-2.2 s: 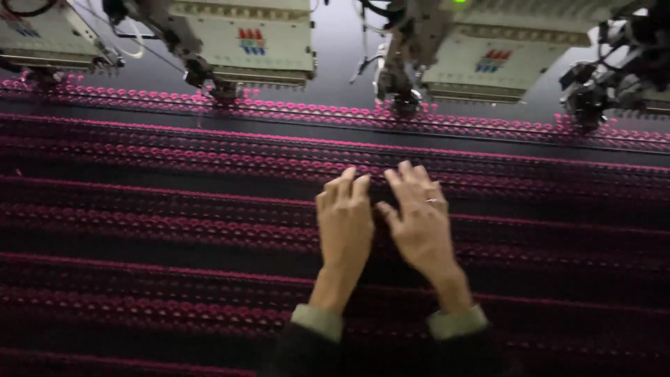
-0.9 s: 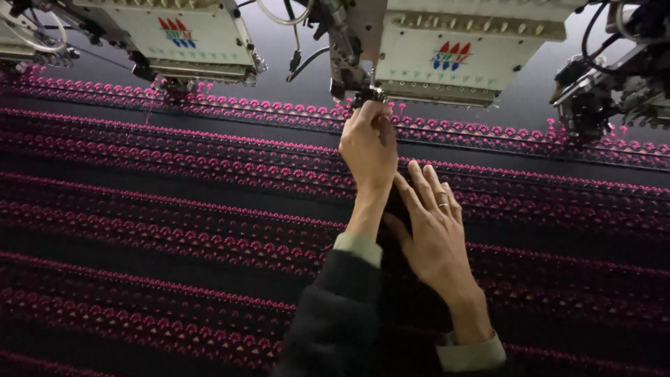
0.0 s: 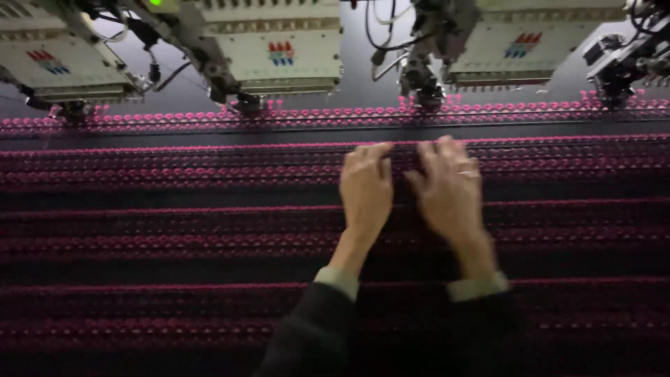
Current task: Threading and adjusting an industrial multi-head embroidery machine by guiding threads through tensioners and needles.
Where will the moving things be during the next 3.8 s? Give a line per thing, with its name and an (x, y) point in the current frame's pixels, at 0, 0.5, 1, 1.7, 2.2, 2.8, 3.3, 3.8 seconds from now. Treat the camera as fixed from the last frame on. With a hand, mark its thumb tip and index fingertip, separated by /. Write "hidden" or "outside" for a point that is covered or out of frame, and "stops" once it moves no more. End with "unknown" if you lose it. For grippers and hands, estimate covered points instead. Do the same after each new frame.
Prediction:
left hand: (386, 160)/(390, 149) (402, 105)/(402, 90) (401, 108)/(403, 104) (404, 99)/(407, 96) (416, 89)/(421, 88) (490, 110)/(495, 106) (539, 143)/(548, 123) (511, 115)/(515, 109)
right hand: (409, 174)/(422, 144) (413, 170)/(428, 134) (416, 172)/(427, 133) (416, 167)/(429, 133) (422, 171)/(436, 135) (456, 174)/(468, 151) (534, 165)/(562, 135) (523, 170)/(541, 134)

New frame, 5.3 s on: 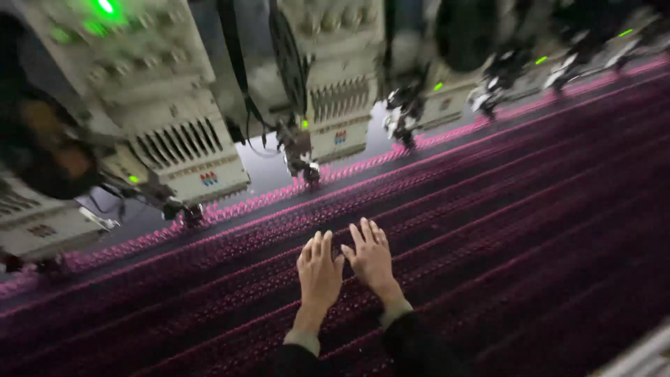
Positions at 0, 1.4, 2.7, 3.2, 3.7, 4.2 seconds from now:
right hand: (343, 247)/(352, 225) outside (587, 316)/(569, 267) (457, 307)/(432, 269) (390, 264)/(378, 253) (326, 200)/(322, 195)

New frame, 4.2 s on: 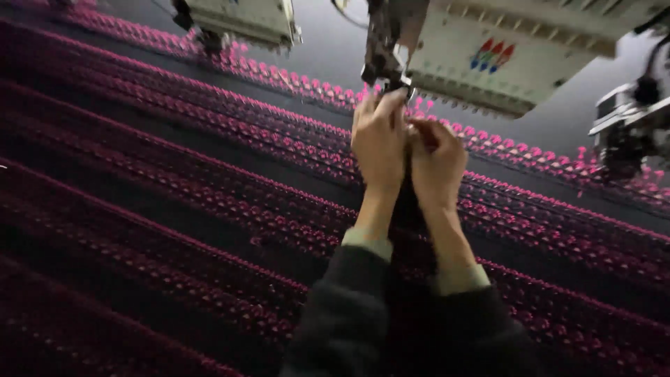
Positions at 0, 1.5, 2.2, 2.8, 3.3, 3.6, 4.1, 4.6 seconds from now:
left hand: (400, 106)/(404, 97) (348, 66)/(351, 66) (353, 66)/(356, 67) (448, 89)/(449, 86) (455, 91)/(457, 84) (456, 90)/(456, 86) (460, 103)/(461, 102) (467, 95)/(470, 94)
right hand: (410, 130)/(411, 121) (349, 86)/(343, 86) (360, 82)/(354, 81) (461, 102)/(454, 98) (467, 98)/(462, 94) (467, 99)/(463, 95) (465, 94)/(460, 92) (473, 100)/(468, 99)

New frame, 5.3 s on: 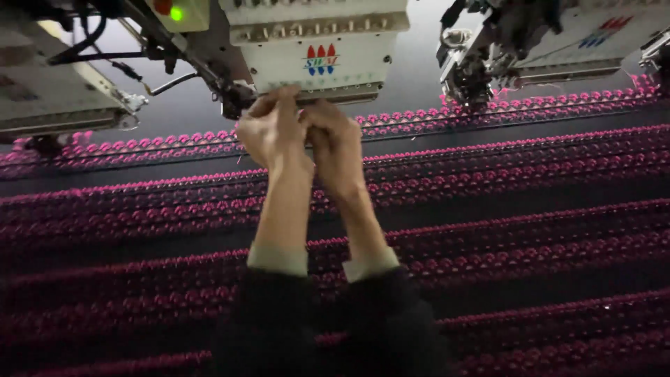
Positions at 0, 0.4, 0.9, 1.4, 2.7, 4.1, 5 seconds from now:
loose pink thread: hidden (387, 94) (387, 94) (387, 94) (387, 94) (384, 100) (402, 101)
left hand: (292, 89)/(287, 93) (317, 144)/(317, 138) (343, 106)/(341, 95) (339, 107)/(336, 99) (351, 111)/(350, 108) (315, 120)/(344, 133) (312, 122)/(340, 136)
right hand: (310, 124)/(297, 129) (343, 167)/(338, 175) (381, 142)/(366, 147) (383, 145)/(364, 146) (391, 141)/(366, 140) (408, 103)/(410, 104) (430, 96)/(433, 107)

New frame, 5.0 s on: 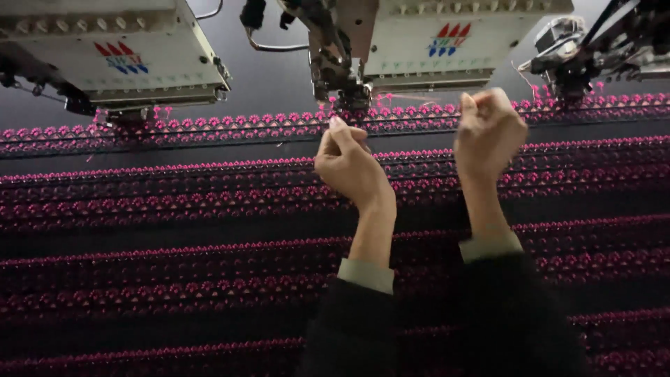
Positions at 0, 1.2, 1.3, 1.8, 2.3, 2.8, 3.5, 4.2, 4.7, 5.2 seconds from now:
loose pink thread: (429, 101) (351, 246) (351, 246) (351, 246) (351, 246) (351, 246) (351, 246) (351, 246) (351, 246) hidden
left hand: (337, 122)/(369, 139) (342, 126)/(343, 161) (346, 141)/(340, 169) (419, 116)/(423, 108) (408, 100)/(408, 85) (433, 108)/(435, 101) (349, 111)/(373, 126) (445, 86)/(443, 73) (453, 98)/(458, 92) (485, 55)/(488, 54)
right hand: (464, 98)/(466, 110) (498, 242)/(503, 226) (491, 184)/(495, 179) (454, 124)/(455, 118) (444, 122)/(443, 117) (449, 122)/(444, 120) (392, 125)/(387, 121) (503, 102)/(502, 97) (506, 103)/(501, 95) (497, 104)/(491, 99)

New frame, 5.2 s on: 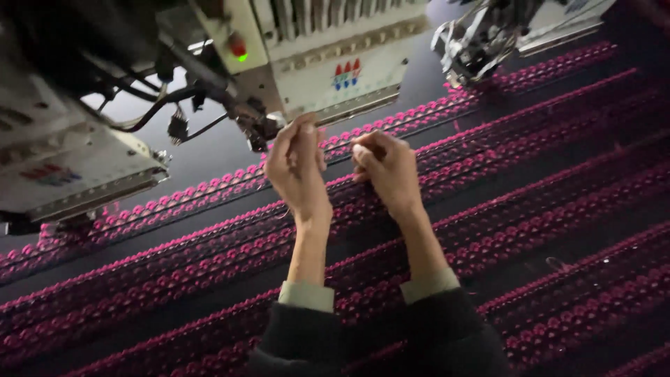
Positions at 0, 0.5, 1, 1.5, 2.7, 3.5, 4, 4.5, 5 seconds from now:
thin pale machine thread: hidden hidden (468, 33) (466, 30) (457, 58) (457, 75) (460, 92) (472, 98) (474, 96)
left hand: (307, 125)/(316, 120) (318, 153)/(318, 157) (360, 191)/(364, 185) (435, 67)/(450, 83) (450, 104)/(440, 108) (437, 108)/(434, 81) (438, 108)/(436, 88) (437, 112)/(441, 88) (450, 114)/(452, 93)
right hand: (357, 148)/(354, 144) (317, 172)/(312, 165) (438, 126)/(435, 122) (459, 112)/(456, 107) (458, 66)/(454, 63) (467, 90)/(463, 76) (471, 100)/(463, 90) (476, 109)/(468, 97) (474, 106)/(464, 93)

